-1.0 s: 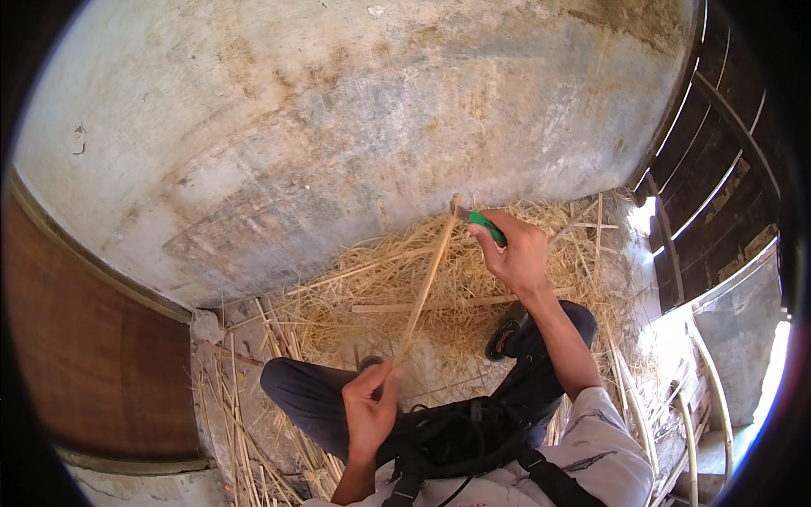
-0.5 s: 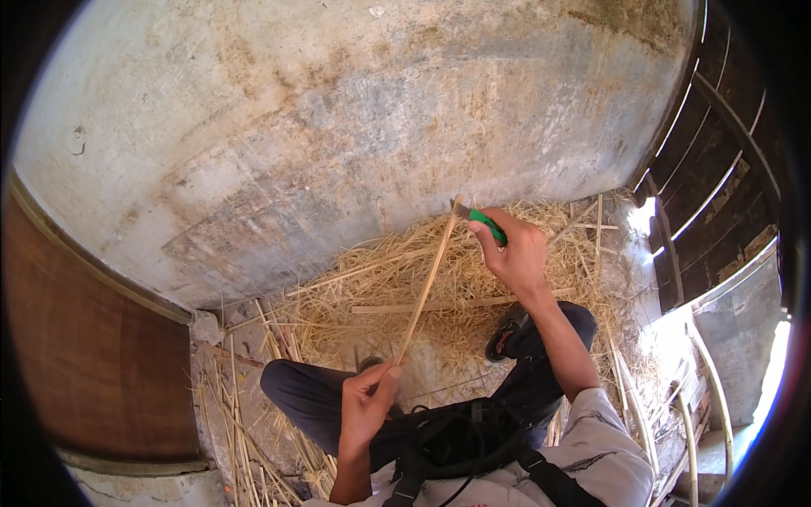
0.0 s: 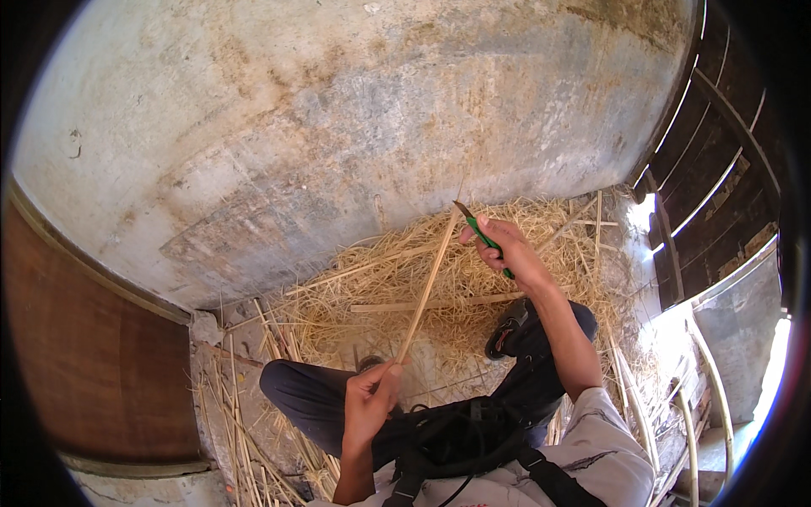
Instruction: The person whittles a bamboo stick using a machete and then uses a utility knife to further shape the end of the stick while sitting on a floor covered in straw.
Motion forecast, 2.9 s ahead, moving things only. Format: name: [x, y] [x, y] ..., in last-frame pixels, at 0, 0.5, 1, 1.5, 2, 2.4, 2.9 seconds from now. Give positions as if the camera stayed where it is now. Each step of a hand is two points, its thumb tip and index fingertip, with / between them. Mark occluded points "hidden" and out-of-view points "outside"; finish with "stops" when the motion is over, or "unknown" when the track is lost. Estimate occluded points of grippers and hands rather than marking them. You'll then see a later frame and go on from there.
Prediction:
thin bamboo stick: [426, 290] [425, 291] [429, 292] [422, 284] [418, 266] stops
green utility knife: [480, 232] [494, 223] [490, 229] [458, 252] [425, 315] [425, 309] [426, 299]
left hand: [397, 369]/[406, 359] [395, 364]/[413, 361] [399, 364]/[418, 363] [399, 360]/[409, 352] [394, 351]/[404, 342] stops
right hand: [482, 214]/[466, 241] [470, 230]/[465, 228] [460, 245]/[455, 243] [455, 265]/[451, 253] [425, 329]/[428, 309] [423, 322]/[430, 302] [426, 309]/[432, 291]

